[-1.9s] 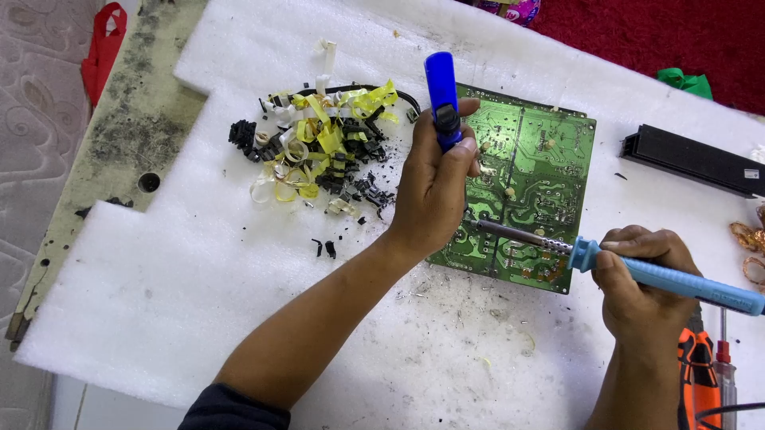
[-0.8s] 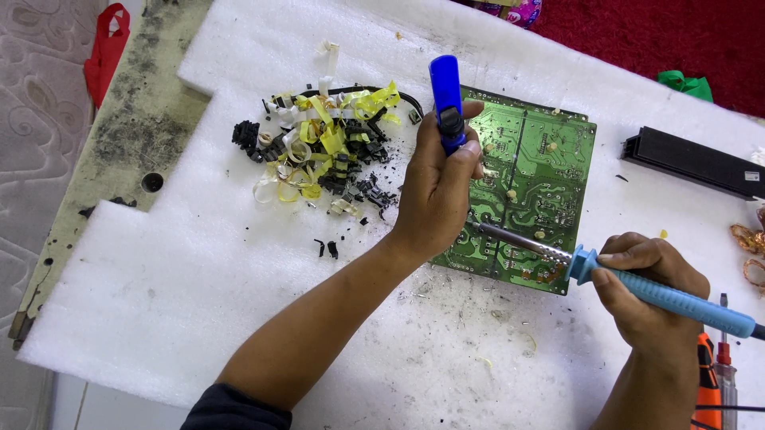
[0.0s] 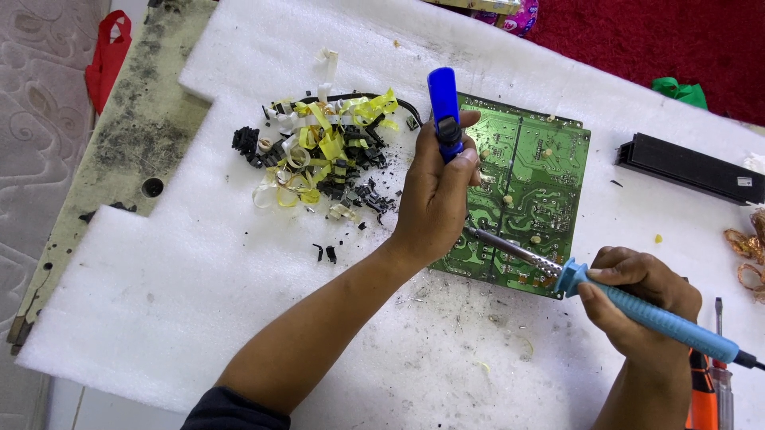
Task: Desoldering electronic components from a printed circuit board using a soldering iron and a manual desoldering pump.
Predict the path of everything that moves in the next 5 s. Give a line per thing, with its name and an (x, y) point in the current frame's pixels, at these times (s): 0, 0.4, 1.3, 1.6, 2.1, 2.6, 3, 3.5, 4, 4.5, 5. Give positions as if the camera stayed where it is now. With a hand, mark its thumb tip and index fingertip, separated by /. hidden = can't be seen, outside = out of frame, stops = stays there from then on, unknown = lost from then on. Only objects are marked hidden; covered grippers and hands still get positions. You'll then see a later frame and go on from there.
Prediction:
light blue soldering iron: (595, 289) (616, 259) (678, 233) (685, 228) (697, 222) (749, 231) outside outside outside outside outside
blue and silver desoldering pump: (449, 143) (458, 149) (395, 139) (384, 138) (407, 145) (513, 109) (564, 96) (641, 47) (581, 129) (558, 69) (545, 105)
green circuit board: (504, 196) (504, 196) (504, 196) (504, 196) (504, 196) (504, 196) (514, 207) (659, 146) (587, 183) (521, 217) (493, 201)
left hand: (465, 154)/(476, 118) (474, 160)/(485, 126) (395, 122)/(403, 96) (394, 136)/(408, 119) (444, 148)/(440, 135) (531, 122)/(527, 106) (577, 133)/(565, 123) (698, 83)/(663, 62) (599, 141)/(601, 127) (585, 124)/(565, 114) (546, 121)/(544, 119)
right hand: (576, 287)/(596, 285) (612, 256)/(620, 248) (714, 222)/(689, 226) (741, 225)/(691, 222) (751, 228)/(707, 212) outside/(763, 226) outside outside outside outside outside

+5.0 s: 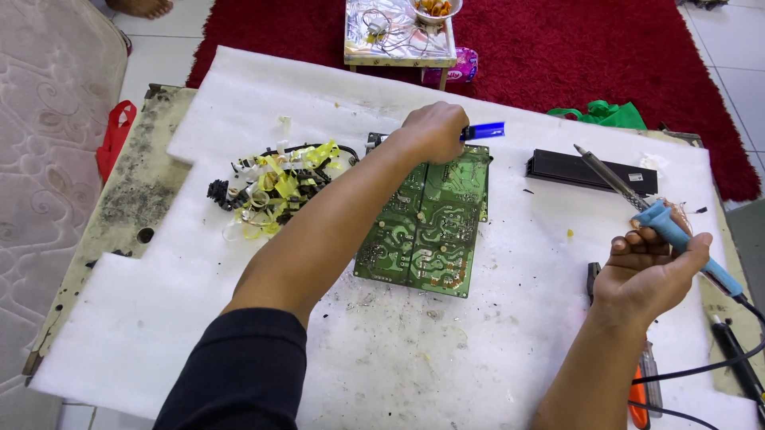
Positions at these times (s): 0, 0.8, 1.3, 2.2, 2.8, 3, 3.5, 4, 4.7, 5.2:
light blue soldering iron: (656, 219) (540, 221) (496, 232) (551, 263) (602, 295) (621, 306) (676, 339) (502, 216) (486, 219) (484, 219)
blue and silver desoldering pump: (449, 135) (283, 195) (288, 206) (271, 200) (228, 203) (222, 202) (274, 157) (325, 182) stops
left hand: (452, 147)/(452, 146) (284, 185)/(275, 161) (294, 198)/(282, 175) (274, 191)/(265, 168) (216, 193)/(210, 176) (213, 195)/(206, 178) (278, 149)/(273, 127) (337, 174)/(339, 153) stops
right hand: (708, 241)/(666, 210) (582, 209)/(550, 218) (533, 217)/(503, 224) (603, 261)/(563, 261) unknown

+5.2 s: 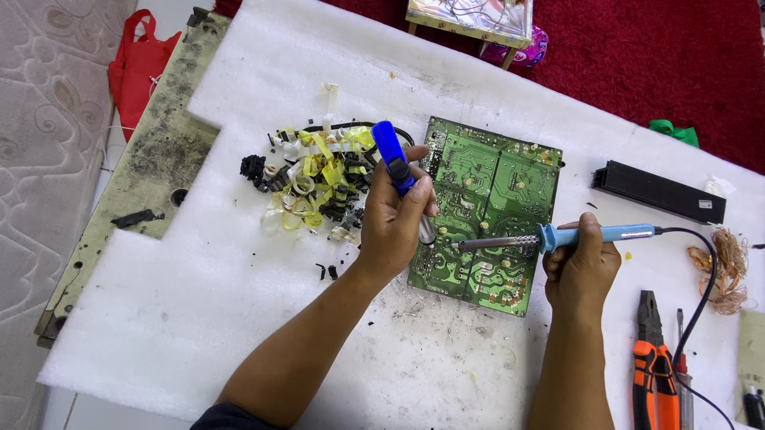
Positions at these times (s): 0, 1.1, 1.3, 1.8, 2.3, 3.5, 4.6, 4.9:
light blue soldering iron: (555, 238) (553, 237) (552, 237) (553, 237) (555, 239) (561, 272) (565, 256) (592, 256)
blue and silver desoldering pump: (405, 183) (407, 185) (407, 185) (406, 185) (405, 185) (404, 174) (414, 182) (431, 195)
left hand: (425, 182)/(427, 154) (427, 183)/(429, 155) (427, 183)/(429, 155) (427, 182)/(428, 154) (427, 184)/(428, 159) (424, 174)/(425, 147) (429, 185)/(430, 151) (450, 202)/(452, 165)
right hand: (585, 217)/(559, 231) (584, 218)/(559, 228) (582, 219)/(559, 229) (584, 217)/(559, 228) (584, 220)/(562, 232) (572, 255)/(569, 261) (583, 238)/(570, 247) (613, 234)/(598, 249)

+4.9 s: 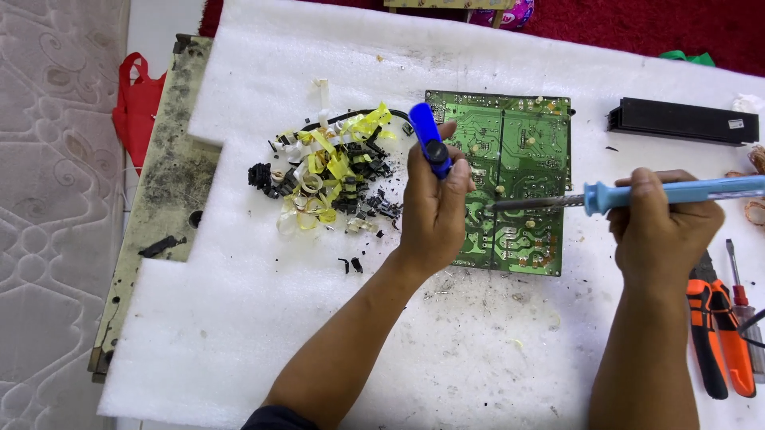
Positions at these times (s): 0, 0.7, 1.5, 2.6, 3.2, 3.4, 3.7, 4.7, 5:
light blue soldering iron: (622, 197) (624, 195) (601, 195) (589, 192) (582, 194) (582, 197) (586, 200) (597, 197) (595, 195)
blue and silver desoldering pump: (440, 164) (380, 160) (397, 144) (419, 158) (418, 160) (419, 163) (423, 166) (375, 175) (378, 168)
left hand: (460, 166)/(455, 129) (352, 126)/(391, 144) (414, 140)/(402, 104) (439, 157)/(421, 113) (437, 158)/(421, 116) (440, 161)/(422, 120) (443, 166)/(426, 123) (354, 142)/(390, 168) (374, 154)/(379, 129)
right hand: (641, 169)/(627, 189) (655, 168)/(632, 189) (634, 167)/(608, 185) (617, 165)/(597, 185) (605, 171)/(591, 182) (601, 176)/(590, 184) (606, 182)/(595, 188) (626, 172)/(601, 186) (623, 170)/(599, 185)

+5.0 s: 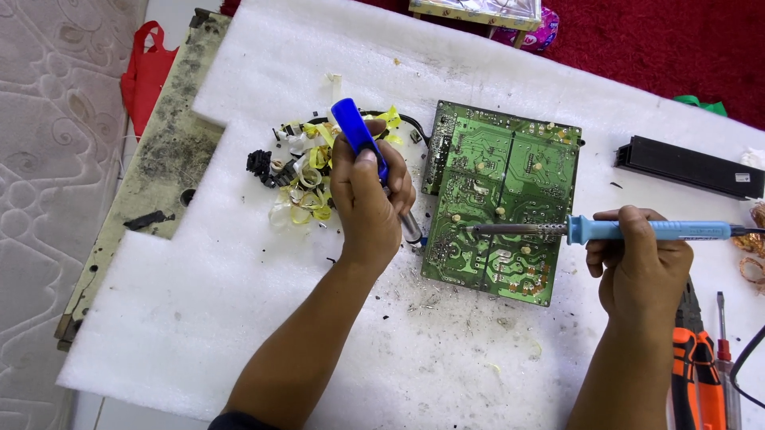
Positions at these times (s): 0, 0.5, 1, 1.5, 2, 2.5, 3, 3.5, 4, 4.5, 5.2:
light blue soldering iron: (594, 231) (590, 229) (586, 229) (585, 229) (587, 230) (586, 229) (582, 229) (585, 241) (623, 223) (601, 234) (580, 230)
blue and silver desoldering pump: (379, 173) (407, 173) (412, 172) (413, 171) (412, 170) (413, 171) (415, 169) (417, 176) (435, 181) (386, 190) (387, 172)
left hand: (377, 158)/(385, 134) (426, 176)/(425, 144) (435, 180)/(429, 144) (435, 180)/(429, 141) (436, 177)/(430, 140) (436, 178)/(431, 141) (435, 174)/(428, 134) (436, 178)/(432, 144) (457, 191)/(457, 171) (359, 150)/(403, 195) (383, 156)/(397, 141)
right hand: (626, 209)/(599, 221) (623, 209)/(596, 220) (618, 209)/(591, 219) (615, 210)/(591, 219) (616, 210)/(594, 219) (615, 211)/(594, 219) (606, 211)/(590, 217) (605, 231)/(592, 228) (662, 208)/(636, 216) (632, 214)/(607, 221) (611, 210)/(587, 219)

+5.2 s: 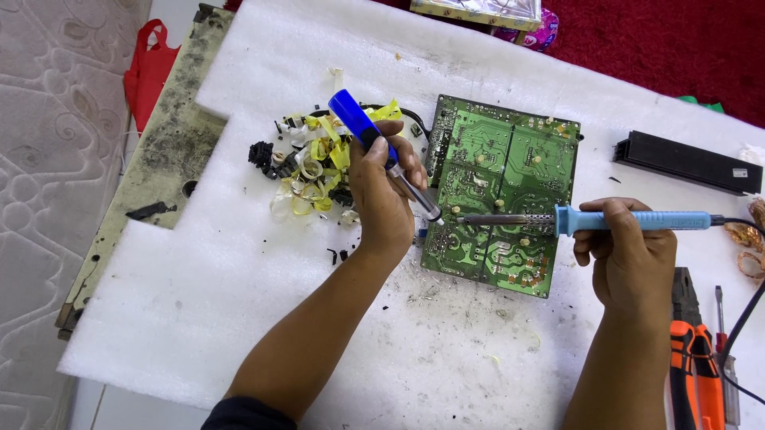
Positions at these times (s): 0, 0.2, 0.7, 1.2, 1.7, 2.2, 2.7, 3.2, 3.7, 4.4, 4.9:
left hand: (383, 144)/(397, 130) (390, 143)/(400, 129) (397, 143)/(402, 128) (400, 147)/(402, 130) (403, 150)/(404, 130) (404, 151)/(403, 129) (408, 156)/(403, 132) stops
right hand: (609, 201)/(585, 210) (608, 202)/(585, 211) (593, 206)/(579, 212) (586, 216)/(573, 214) (584, 219)/(571, 217) (598, 195)/(576, 210) (596, 195)/(586, 209) (599, 192)/(584, 209) (598, 191)/(584, 208) (597, 193)/(586, 209) (597, 205)/(601, 225)

